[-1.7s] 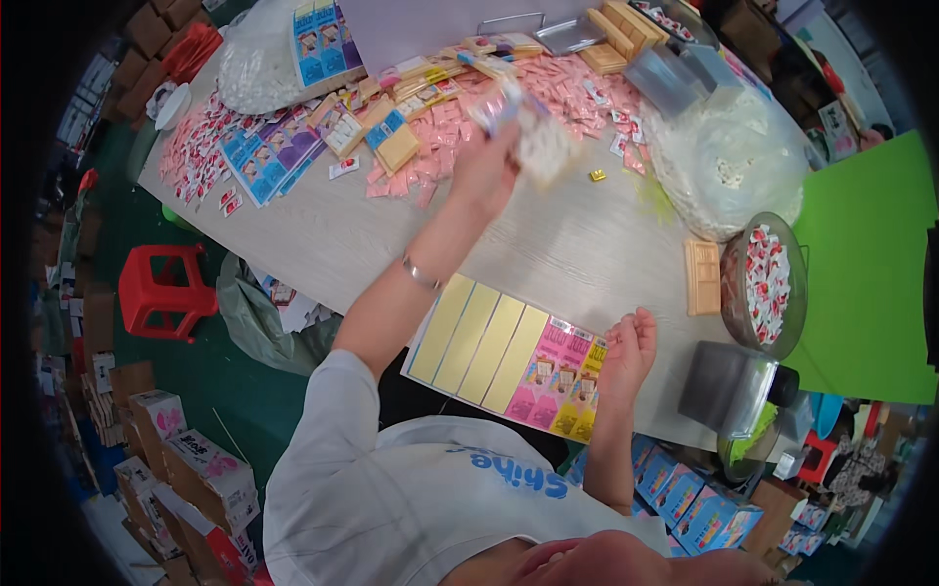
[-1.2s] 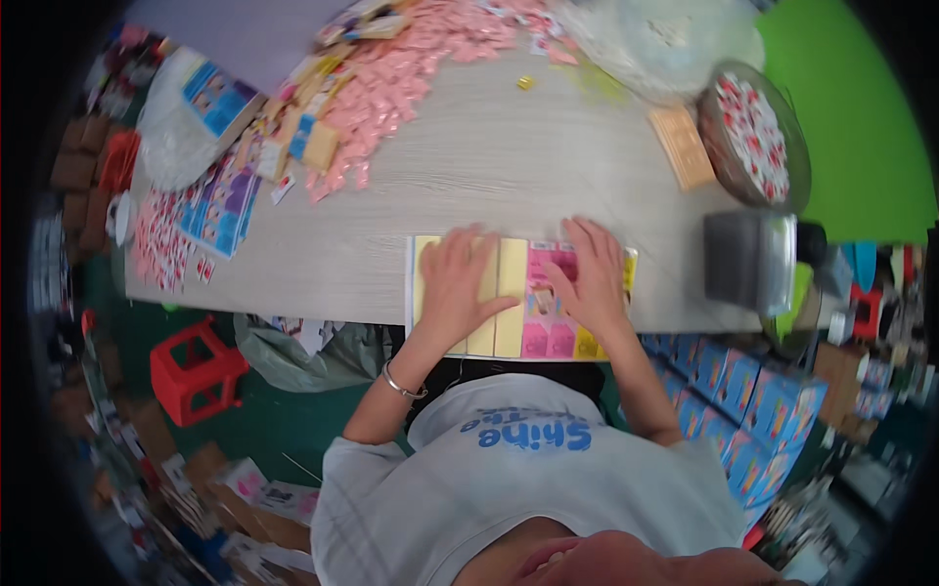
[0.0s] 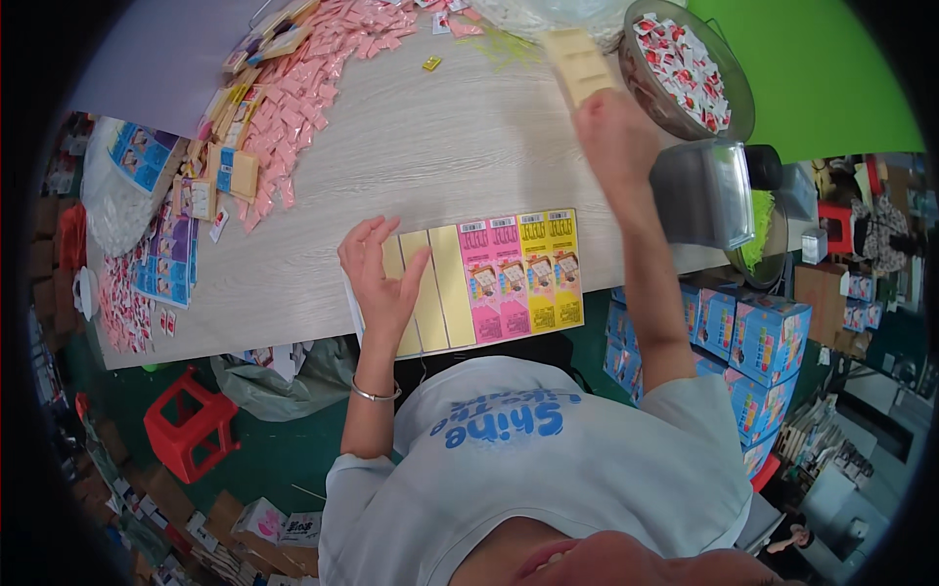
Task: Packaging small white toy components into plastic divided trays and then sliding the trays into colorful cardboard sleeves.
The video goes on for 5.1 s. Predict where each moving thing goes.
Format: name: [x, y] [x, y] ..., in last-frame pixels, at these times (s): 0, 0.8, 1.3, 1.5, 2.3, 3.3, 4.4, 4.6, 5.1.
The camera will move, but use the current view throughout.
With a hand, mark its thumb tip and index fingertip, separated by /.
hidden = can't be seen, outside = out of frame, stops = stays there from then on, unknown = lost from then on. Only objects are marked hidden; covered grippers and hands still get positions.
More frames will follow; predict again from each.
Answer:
beige divided plastic tray: [581, 70] [417, 166] [368, 162] [372, 156] [364, 168] [341, 176] stops
beige divided plastic tray: hidden [594, 81] [438, 143] [441, 141] [420, 151] [408, 154] [392, 152] stops
beige divided plastic tray: hidden hidden [584, 101] [593, 99] [474, 136] [467, 137] [447, 139] [447, 130] [447, 130]
beige divided plastic tray: hidden hidden hidden hidden [570, 120] [558, 102] [510, 135] [501, 133] [502, 125]
beige divided plastic tray: hidden hidden hidden hidden hidden [605, 108] [567, 116] stops
left hand: [433, 252]/[400, 216] [429, 178]/[413, 127] [442, 170]/[407, 117] [447, 157]/[427, 114] [431, 155]/[426, 122] [467, 158]/[458, 115] [512, 158]/[504, 115] stops
right hand: [580, 110]/[588, 117] [597, 99]/[605, 107] [521, 111]/[533, 115] [584, 109]/[595, 117] [494, 138]/[505, 141] [553, 125]/[563, 132] [573, 133]/[578, 141] [556, 136]/[560, 142] [553, 144]/[559, 146]

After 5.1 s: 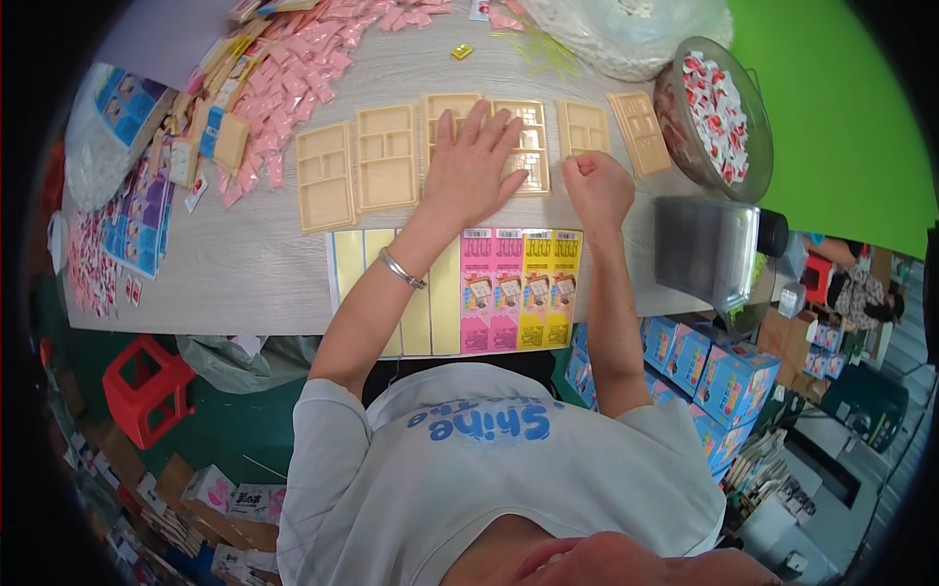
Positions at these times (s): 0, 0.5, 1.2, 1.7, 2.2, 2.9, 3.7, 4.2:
handful of small white pieces: hidden hidden hidden hidden hidden hidden [674, 73] [619, 171]
left hand: [524, 171]/[516, 120] [400, 169]/[355, 123] [422, 181]/[381, 128] [421, 199]/[382, 148] [420, 195]/[385, 142] [435, 200]/[393, 139] [562, 196]/[558, 140] [587, 201]/[582, 145]
right hand: [566, 163]/[571, 166] [584, 117]/[589, 108] [495, 3]/outside outside [614, 24]/[610, 4] outside [688, 36]/[679, 37] [626, 140]/[614, 143]

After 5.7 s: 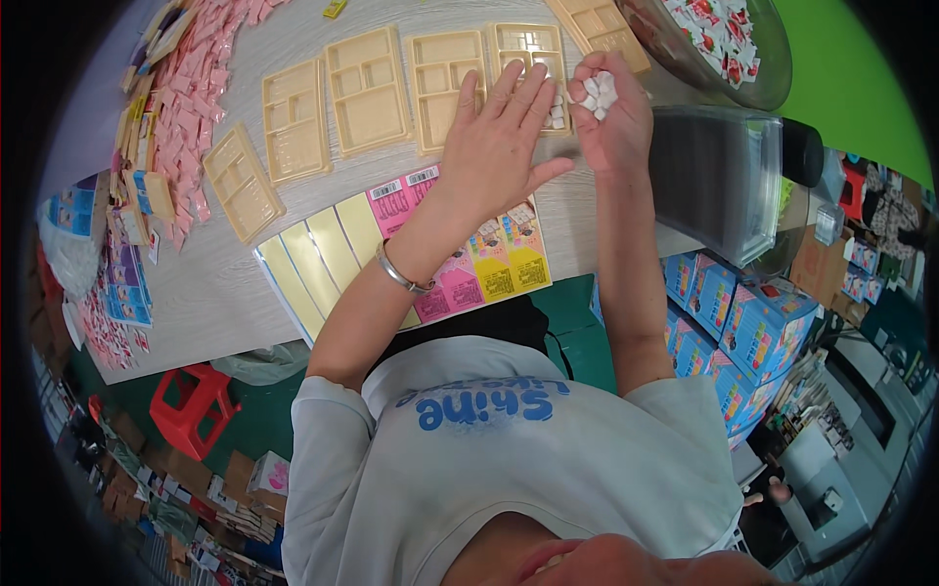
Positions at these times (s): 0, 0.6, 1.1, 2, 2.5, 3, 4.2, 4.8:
handful of small white pieces: [577, 103] [535, 110] [535, 110] [535, 110] [536, 97] stops
left hand: [565, 165]/[549, 85] [544, 169]/[517, 88] [549, 188]/[533, 109] [547, 161]/[533, 100] [555, 114]/[546, 74] [553, 117]/[532, 54] [541, 115]/[540, 63] [479, 111]/[468, 90]
right hand: [626, 55]/[592, 57] [565, 51]/[538, 66] [601, 95]/[622, 91] [615, 113]/[625, 111] [628, 121]/[629, 119] [626, 70]/[626, 71] [586, 72]/[576, 64] [508, 56]/[508, 46]

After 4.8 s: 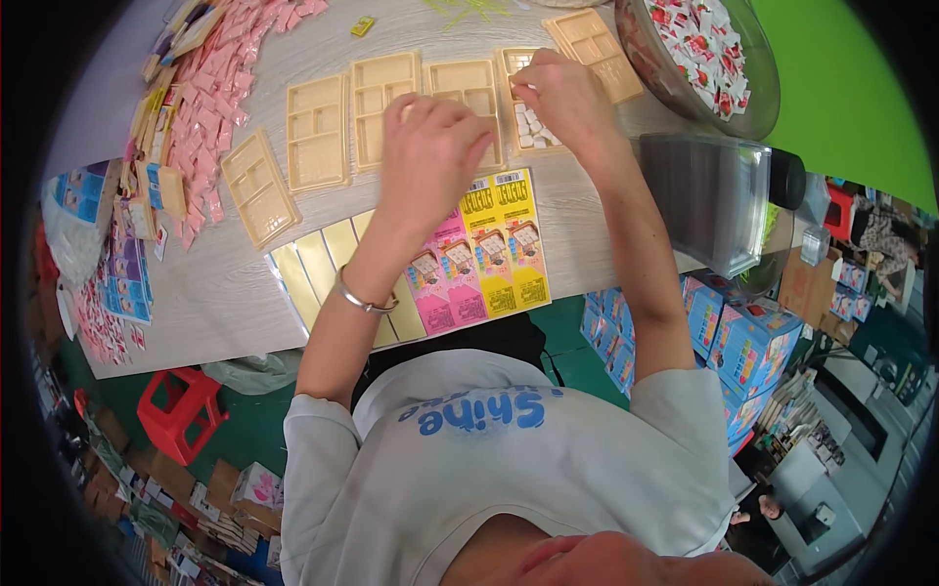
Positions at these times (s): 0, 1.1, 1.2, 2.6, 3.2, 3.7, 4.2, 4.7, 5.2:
handful of small white pieces: [536, 127] [557, 133] [561, 136] [542, 126] stops
handful of small white pieces: hidden hidden hidden outside [472, 128] [455, 146] stops
left hand: [491, 138]/[482, 118] [547, 147]/[550, 132] [551, 157]/[559, 127] [445, 164]/[435, 95] [463, 180]/[437, 91] [464, 178]/[440, 93] [453, 167]/[460, 152] [449, 177]/[458, 160] [489, 192]/[483, 131]
right hand: [518, 87]/[518, 77] [647, 125]/[633, 116] [651, 127]/[637, 117] outside [508, 98]/[493, 90] [500, 104]/[477, 109] [500, 153]/[495, 137] [497, 172]/[497, 155] [524, 126]/[526, 109]

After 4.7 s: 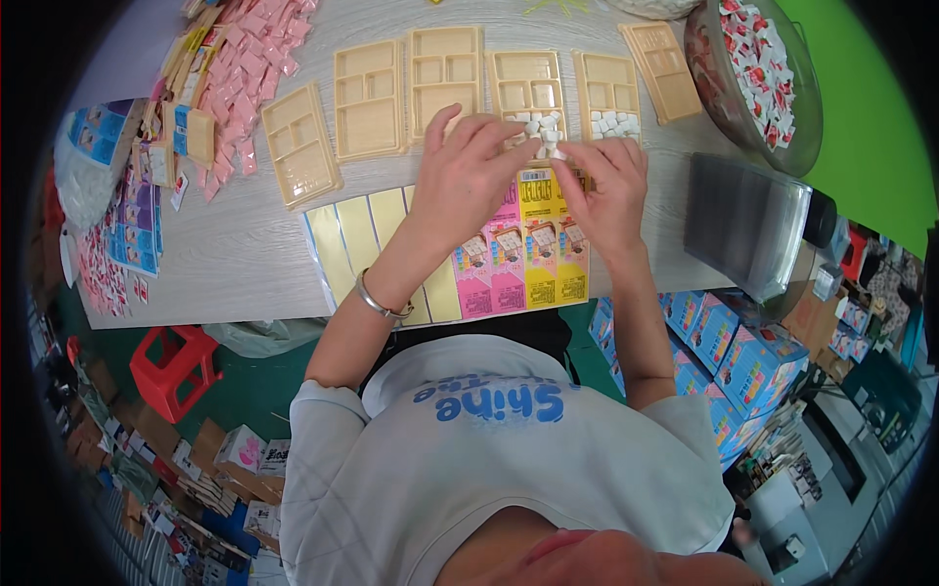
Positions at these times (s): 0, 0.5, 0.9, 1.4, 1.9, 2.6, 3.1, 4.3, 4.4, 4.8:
beige divided plastic tray: [445, 82] [445, 82] [445, 82] [445, 82] [445, 82] [445, 82] [445, 82] [455, 114] stops
handful of small white pieces: hidden hidden hidden hidden hidden hidden hidden [492, 104] [476, 110] [425, 151]
left hand: [511, 162]/[523, 146] [546, 183]/[551, 122] [552, 204]/[542, 120] [507, 146]/[516, 130] [508, 126]/[503, 120] [543, 195]/[535, 119] [550, 203]/[546, 126] [458, 177]/[452, 121] [460, 175]/[452, 114] [463, 177]/[445, 108]
right hand: [559, 166]/[563, 149] [595, 125]/[601, 110] outside outside [568, 119]/[562, 109] [566, 134]/[568, 119] outside [532, 75]/[512, 72] [517, 76]/[499, 77] [482, 92]/[465, 99]

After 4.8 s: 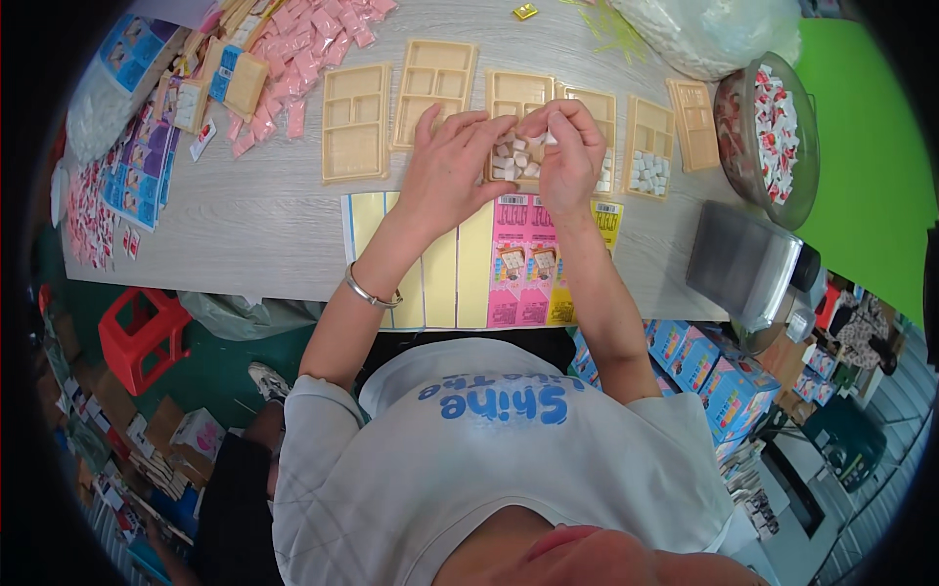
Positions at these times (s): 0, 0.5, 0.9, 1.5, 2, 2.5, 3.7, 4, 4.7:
beige divided plastic tray: [434, 95] [434, 95] [434, 95] [434, 95] [434, 95] [434, 95] [454, 96] [460, 97] [444, 99]
handful of small white pieces: hidden hidden hidden hidden hidden [744, 25] [457, 121] stops
left hand: [512, 186]/[514, 119] [508, 161]/[500, 149] [514, 176]/[506, 147] [551, 230]/[546, 147] [357, 194]/[344, 126] [390, 186]/[358, 132] [460, 149]/[434, 109] [443, 132]/[440, 98] [463, 181]/[448, 114]
right hand: [556, 113]/[539, 115] [557, 153]/[554, 139] [550, 157]/[552, 149] [719, 74]/[727, 60] outside [765, 4]/[762, 4] [486, 69]/[476, 63] [497, 61]/[489, 54] [500, 128]/[499, 120]

